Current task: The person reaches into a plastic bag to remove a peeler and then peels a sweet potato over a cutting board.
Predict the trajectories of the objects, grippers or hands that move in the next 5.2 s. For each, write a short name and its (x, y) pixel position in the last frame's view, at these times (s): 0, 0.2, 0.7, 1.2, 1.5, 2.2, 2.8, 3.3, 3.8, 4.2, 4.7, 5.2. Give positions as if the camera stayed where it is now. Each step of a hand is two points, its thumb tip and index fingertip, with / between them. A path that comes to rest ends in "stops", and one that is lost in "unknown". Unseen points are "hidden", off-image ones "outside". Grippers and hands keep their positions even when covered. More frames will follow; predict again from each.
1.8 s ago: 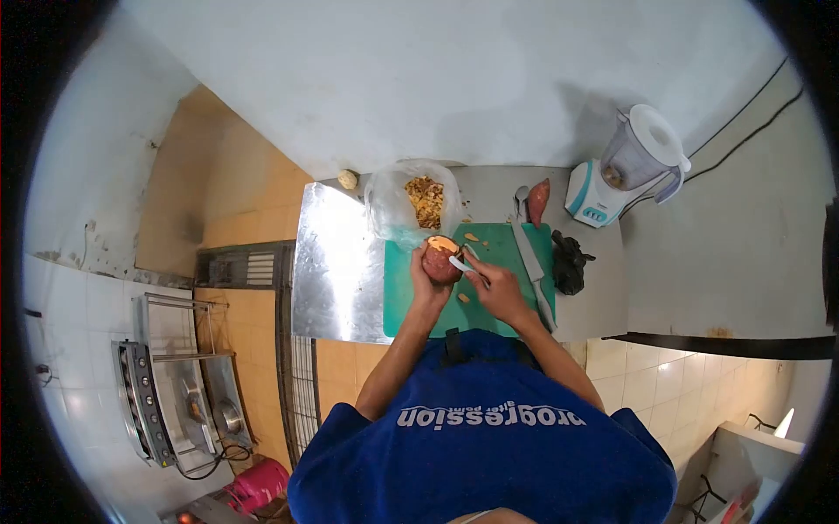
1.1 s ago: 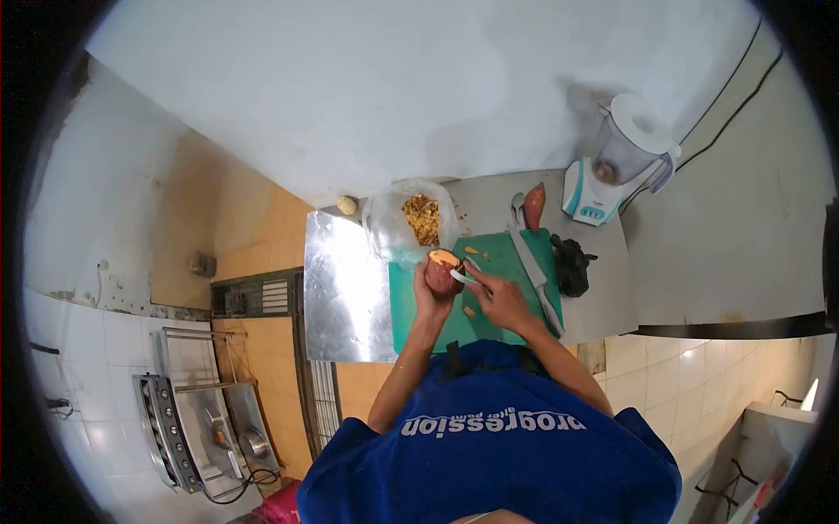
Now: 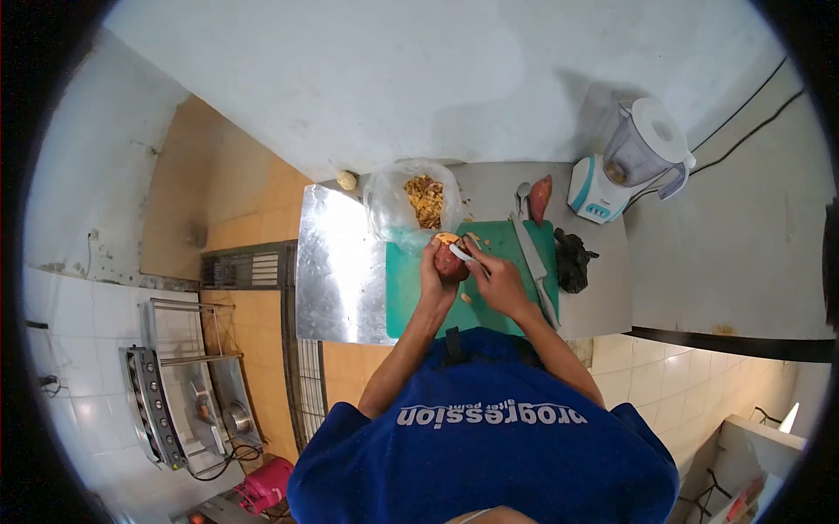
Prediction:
large partly peeled sweet potato: (450, 257) (444, 254) (422, 247) (443, 254) (445, 250) (433, 247) (444, 253) (444, 252) (442, 249) (434, 243) (442, 249) (445, 250)
white vegetable peeler: (465, 254) (468, 262) (467, 274) (465, 252) (465, 252) (461, 270) (462, 255) (461, 253) (461, 254) (458, 266) (458, 250) (461, 252)
left hand: (430, 236)/(446, 235) (424, 235)/(440, 232) (395, 232)/(412, 227) (419, 238)/(440, 232) (430, 236)/(440, 225) (418, 231)/(424, 223) (429, 237)/(432, 228) (429, 236)/(434, 226) (425, 232)/(432, 225) (414, 228)/(427, 222) (427, 231)/(435, 226) (429, 233)/(434, 229)
right hand: (469, 264)/(468, 238) (470, 270)/(468, 246) (469, 280)/(468, 259) (466, 261)/(467, 241) (468, 264)/(468, 239) (466, 278)/(463, 255) (465, 264)/(464, 240) (464, 261)/(463, 238) (464, 266)/(464, 241) (461, 277)/(458, 254) (462, 258)/(462, 237) (464, 261)/(465, 241)

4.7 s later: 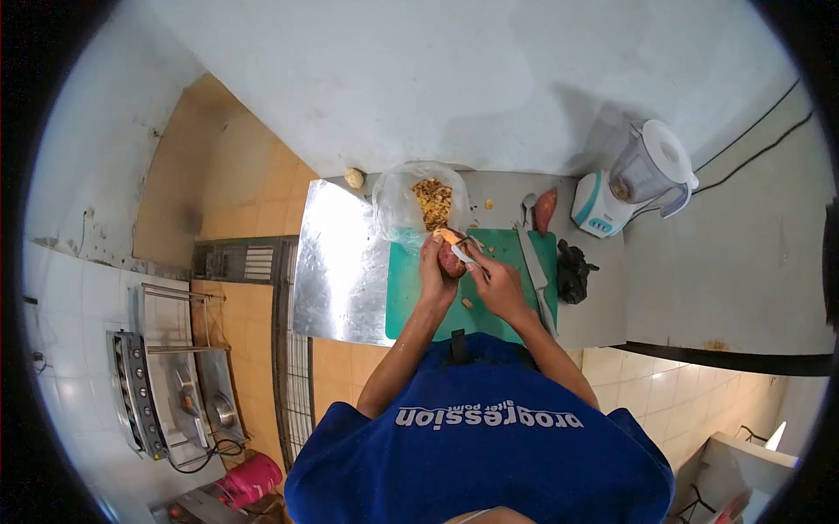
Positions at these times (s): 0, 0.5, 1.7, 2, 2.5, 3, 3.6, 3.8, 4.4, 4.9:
left hand: (437, 234)/(444, 230) (437, 236)/(442, 233) (443, 233)/(449, 231) (436, 233)/(443, 234) (432, 231)/(441, 232) (427, 230)/(436, 230) (418, 226)/(430, 226) stops

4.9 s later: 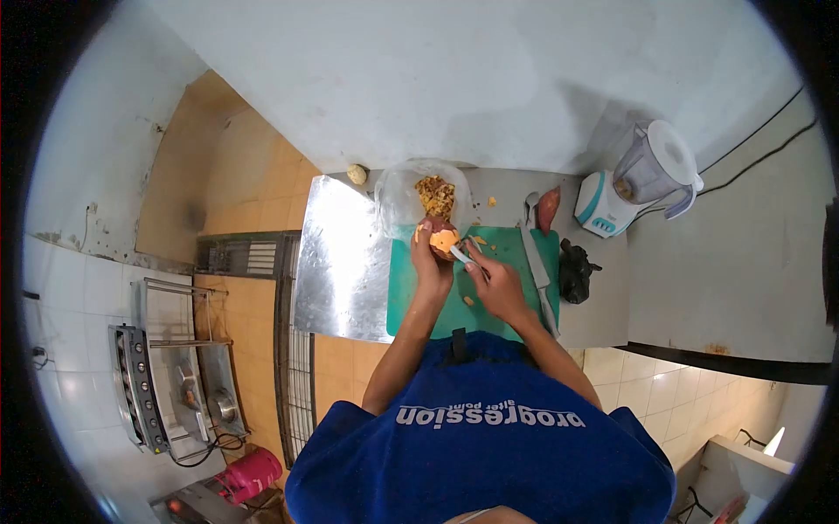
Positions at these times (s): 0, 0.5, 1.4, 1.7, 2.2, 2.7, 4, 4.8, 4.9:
large partly peeled sweet potato: (442, 238) (443, 241) (442, 238) (431, 233) (441, 238) (441, 239) (456, 250) (488, 255) (481, 257)
white vegetable peeler: (465, 254) (468, 262) (462, 248) (465, 275) (460, 250) (460, 262) (488, 239) (523, 221) (514, 228)
left hand: (421, 221)/(432, 220) (422, 222)/(432, 222) (423, 222)/(434, 218) (410, 218)/(426, 216) (418, 221)/(438, 220) (418, 223)/(431, 223) (442, 232)/(452, 225) (493, 268)/(482, 232) (482, 250)/(477, 228)
right hand: (469, 264)/(469, 242) (470, 274)/(468, 254) (468, 256)/(467, 234) (469, 281)/(466, 258) (463, 262)/(462, 237) (463, 272)/(463, 247) (491, 249)/(492, 227) (519, 229)/(519, 212) (513, 239)/(514, 219)

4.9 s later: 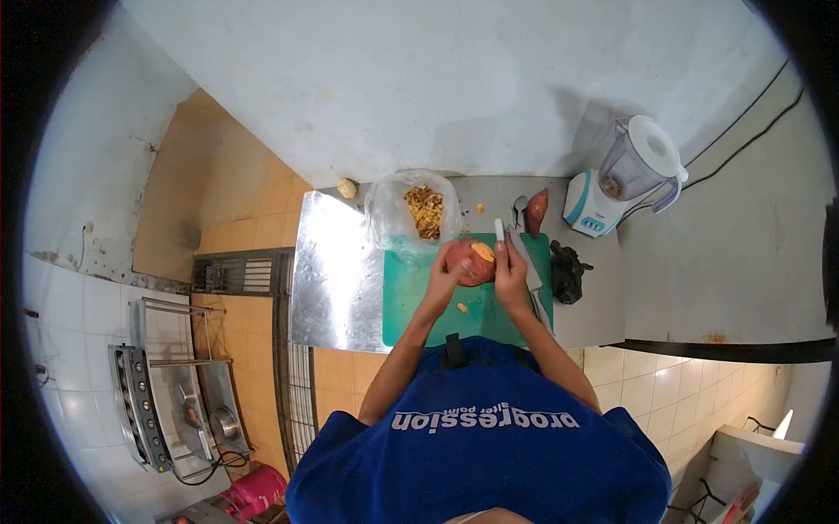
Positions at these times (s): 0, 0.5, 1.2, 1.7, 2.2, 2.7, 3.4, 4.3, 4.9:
large partly peeled sweet potato: (471, 262) (443, 261) (431, 254) (438, 262) (424, 248) (425, 248) (427, 243) (437, 252) (437, 250)
white vegetable peeler: (502, 232) (461, 266) (447, 287) (454, 270) (455, 269) (454, 288) (449, 278) (453, 255) (453, 257)
left hand: (471, 255)/(466, 234) (429, 240)/(442, 236) (413, 237)/(422, 231) (423, 242)/(425, 236) (401, 230)/(411, 224) (404, 230)/(418, 225) (414, 224)/(416, 220) (420, 235)/(421, 229) (420, 232)/(421, 228)
right hand: (501, 242)/(502, 224) (464, 275)/(463, 254) (452, 296)/(449, 275) (457, 277)/(454, 257) (459, 278)/(457, 259) (455, 295)/(453, 278) (454, 283)/(455, 264) (456, 263)/(457, 243) (456, 266)/(457, 249)

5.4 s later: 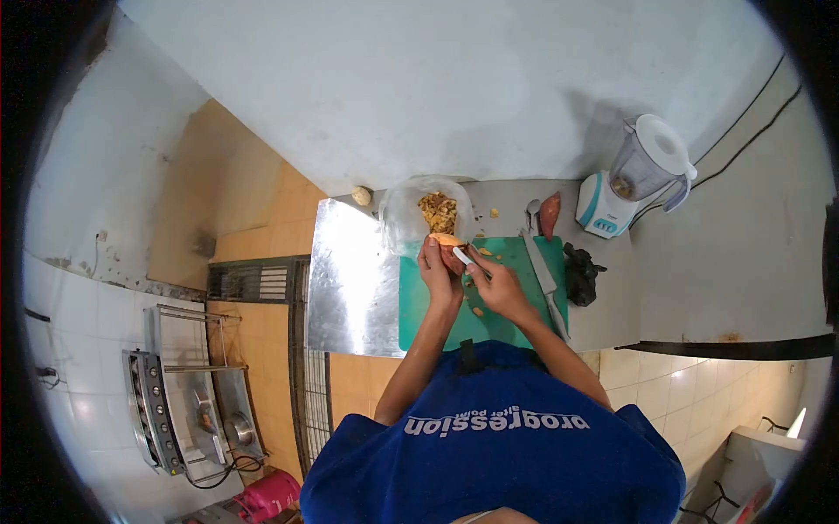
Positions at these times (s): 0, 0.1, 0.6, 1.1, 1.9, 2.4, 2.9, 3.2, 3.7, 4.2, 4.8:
white vegetable peeler: (468, 257) (468, 262) (471, 262) (472, 276) (473, 267) (472, 266) (470, 267) (463, 286) (467, 274) (473, 257) (471, 264)
left hand: (430, 238)/(433, 236) (431, 239)/(432, 237) (434, 239)/(430, 239) (415, 231)/(431, 230) (434, 239)/(450, 247) (432, 233)/(446, 243) (431, 234)/(443, 242) (419, 233)/(427, 235) (421, 236)/(435, 240) (431, 233)/(452, 232) (444, 237)/(452, 237)
right hand: (470, 265)/(472, 247) (471, 269)/(473, 251) (473, 270)/(472, 255) (474, 286)/(472, 270) (475, 276)/(476, 256) (474, 277)/(476, 257) (474, 276)/(475, 256) (465, 297)/(464, 276) (470, 282)/(471, 261) (474, 266)/(476, 245) (474, 274)/(475, 251)

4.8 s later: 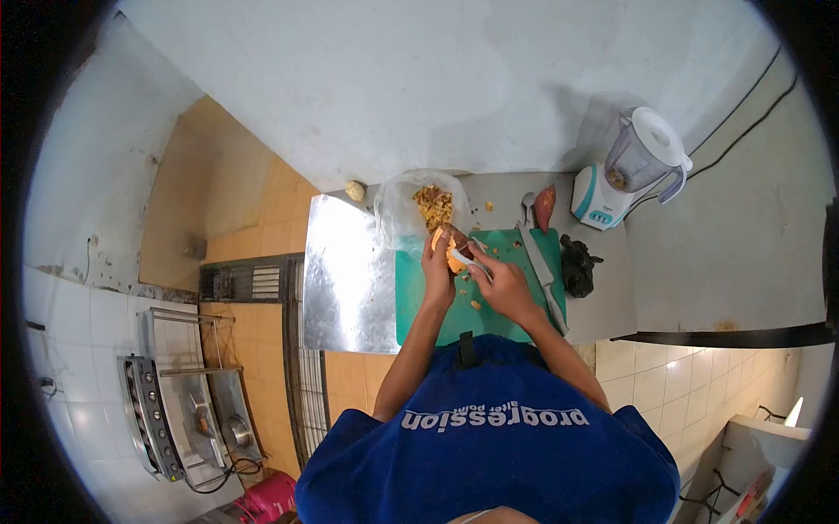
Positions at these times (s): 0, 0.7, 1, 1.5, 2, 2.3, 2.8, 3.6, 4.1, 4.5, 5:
large partly peeled sweet potato: (451, 249) (452, 264) (459, 275) (452, 280) (459, 280) (456, 271) (471, 262) (466, 266) (463, 264) (468, 263) (470, 268)
white vegetable peeler: (469, 257) (475, 274) (487, 279) (488, 276) (486, 276) (479, 270) (482, 268) (478, 269) (471, 265) (476, 267) (485, 268)
left hand: (442, 231)/(449, 230) (445, 239)/(453, 241) (461, 247)/(463, 252) (457, 244)/(451, 261) (468, 253)/(452, 259) (456, 252)/(455, 253) (465, 235)/(471, 244) (449, 246)/(467, 247) (445, 242)/(467, 247) (457, 237)/(470, 244) (460, 235)/(472, 242)
right hand: (473, 267)/(474, 244) (478, 290)/(473, 264) (491, 295)/(479, 273) (495, 291)/(478, 271) (488, 289)/(481, 267) (481, 280)/(477, 258) (482, 280)/(480, 258) (480, 280)/(478, 263) (475, 278)/(471, 260) (478, 280)/(476, 261) (486, 278)/(486, 258)

